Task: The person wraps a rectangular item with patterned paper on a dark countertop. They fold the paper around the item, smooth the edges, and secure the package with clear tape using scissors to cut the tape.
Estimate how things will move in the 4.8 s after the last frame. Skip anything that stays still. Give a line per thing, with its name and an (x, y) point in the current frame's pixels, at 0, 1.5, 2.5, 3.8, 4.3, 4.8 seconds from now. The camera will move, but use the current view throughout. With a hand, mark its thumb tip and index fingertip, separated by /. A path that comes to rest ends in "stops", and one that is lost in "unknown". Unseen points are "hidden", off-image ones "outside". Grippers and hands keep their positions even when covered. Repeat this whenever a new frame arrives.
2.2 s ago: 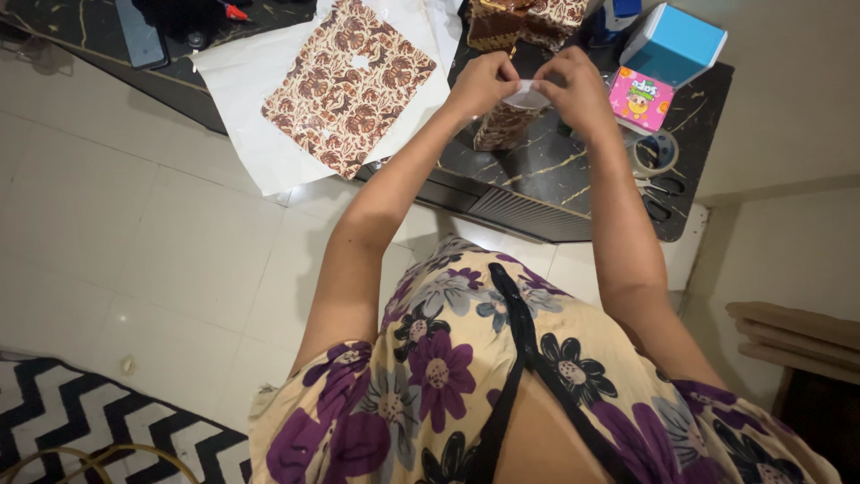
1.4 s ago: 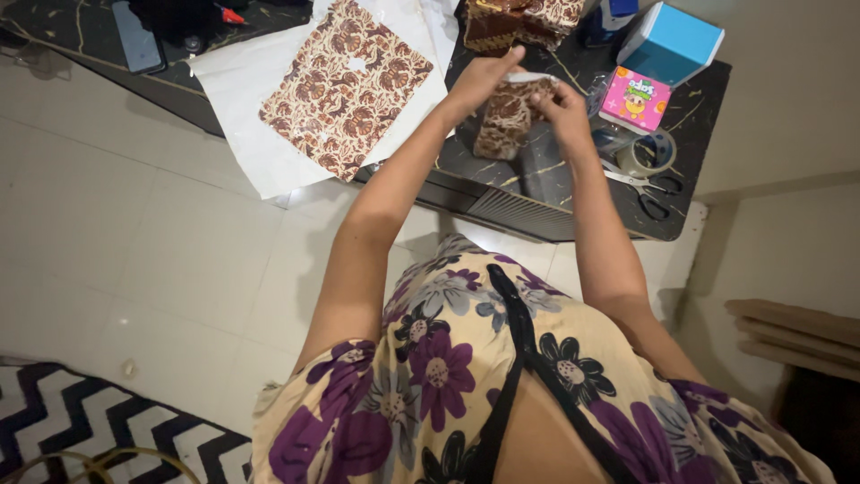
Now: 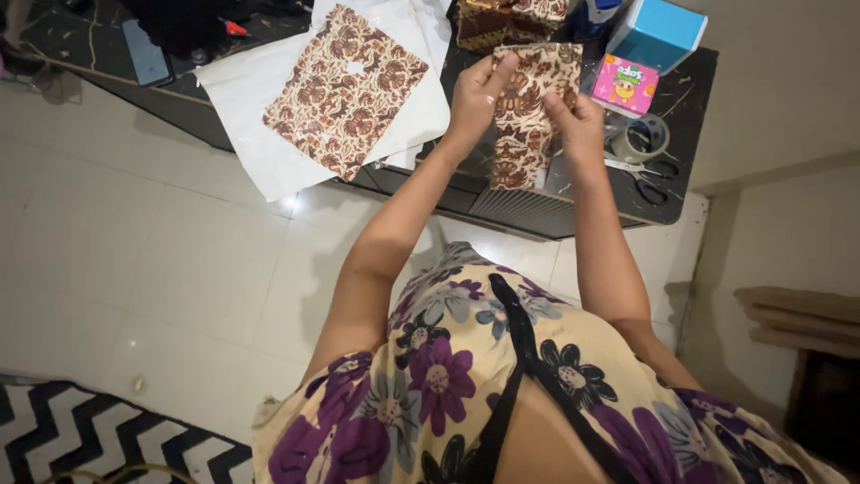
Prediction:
box wrapped in brown patterned paper: (529, 117) (468, 149) (463, 133) (470, 148) (477, 148) (476, 153)
left hand: (515, 59)/(519, 77) (464, 142)/(463, 137) (460, 102)/(457, 97) (451, 95)/(441, 132) (468, 105)/(474, 111) (464, 105)/(471, 111)
right hand: (551, 93)/(546, 97) (506, 86)/(488, 95) (482, 112)/(478, 108) (505, 94)/(494, 96) (515, 92)/(498, 86) (501, 112)/(487, 85)

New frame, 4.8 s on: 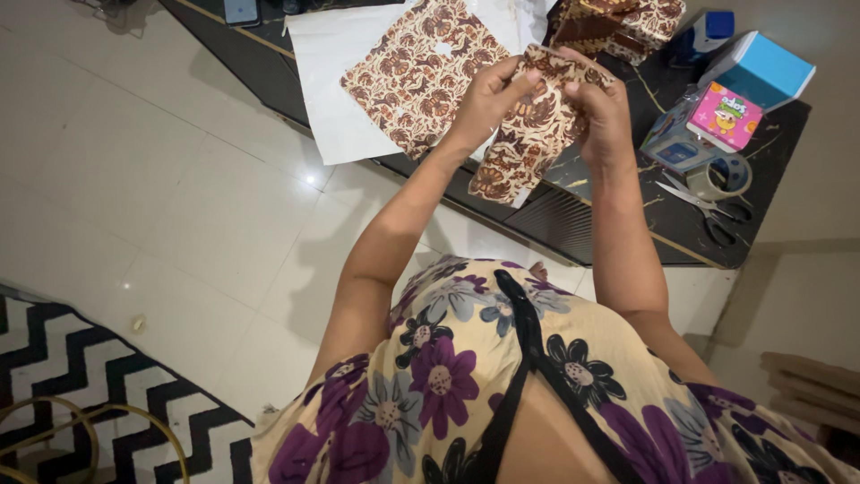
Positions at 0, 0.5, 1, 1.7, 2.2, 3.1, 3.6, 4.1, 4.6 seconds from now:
left hand: (535, 77)/(538, 86) (521, 77)/(545, 66) (520, 75)/(538, 74) (534, 75)/(535, 80) (528, 74)/(528, 74) (519, 76)/(529, 89) (523, 79)/(532, 95) (535, 88)/(534, 83) (532, 87)/(532, 80)
right hand: (570, 89)/(563, 61) (572, 91)/(554, 82) (572, 98)/(556, 91) (574, 86)/(565, 72) (577, 98)/(583, 53) (566, 85)/(565, 88) (571, 86)/(573, 88) (560, 83)/(568, 65) (556, 84)/(555, 77)

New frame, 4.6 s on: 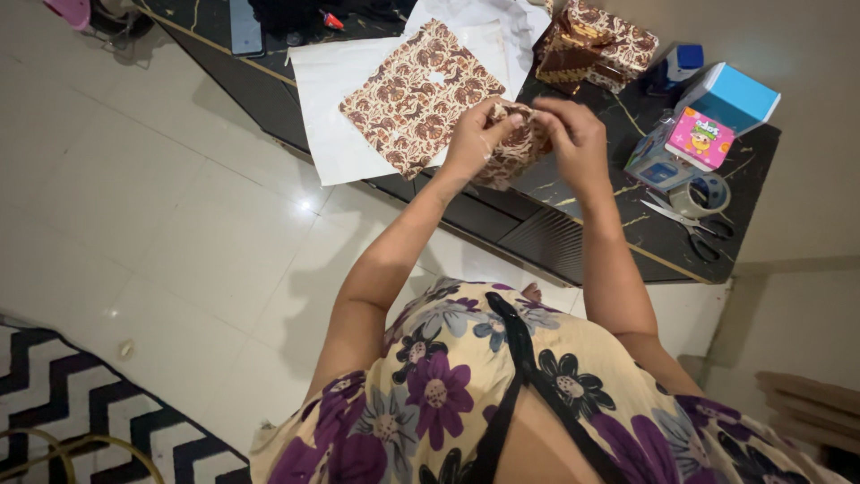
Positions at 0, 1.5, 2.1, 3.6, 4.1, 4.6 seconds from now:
box wrapped in brown patterned paper: (513, 147) (524, 173) (523, 172) (532, 162) (580, 128) (563, 175)
left hand: (521, 119)/(521, 113) (527, 152)/(531, 143) (530, 144)/(528, 139) (529, 120)/(532, 136) (573, 149)/(577, 114) (570, 133)/(577, 126)
right hand: (543, 117)/(542, 111) (536, 150)/(545, 119) (535, 154)/(545, 141) (557, 140)/(564, 119) (572, 143)/(587, 124) (595, 145)/(597, 142)

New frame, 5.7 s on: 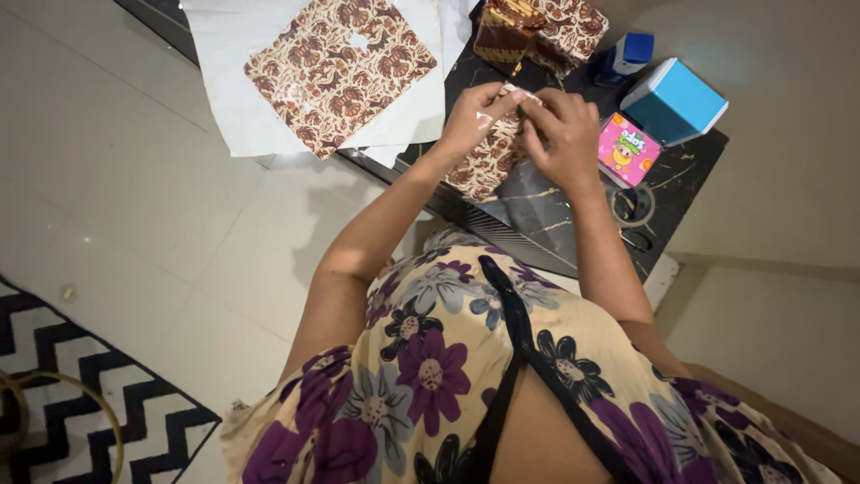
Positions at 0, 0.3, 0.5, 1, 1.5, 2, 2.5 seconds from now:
box wrapped in brown patterned paper: (494, 148) (518, 123) (516, 128) (516, 136) (517, 135) (526, 141) (534, 143)
left hand: (517, 96)/(521, 105) (521, 93)/(519, 101) (520, 91)/(518, 103) (528, 104)/(527, 96) (522, 90)/(525, 87) (508, 74)/(532, 78) (520, 77)/(538, 70)
right hand: (531, 124)/(529, 104) (551, 104)/(553, 97) (549, 106)/(549, 100) (548, 99)/(549, 100) (560, 88)/(563, 92) (570, 82)/(572, 87) (579, 82)/(573, 95)

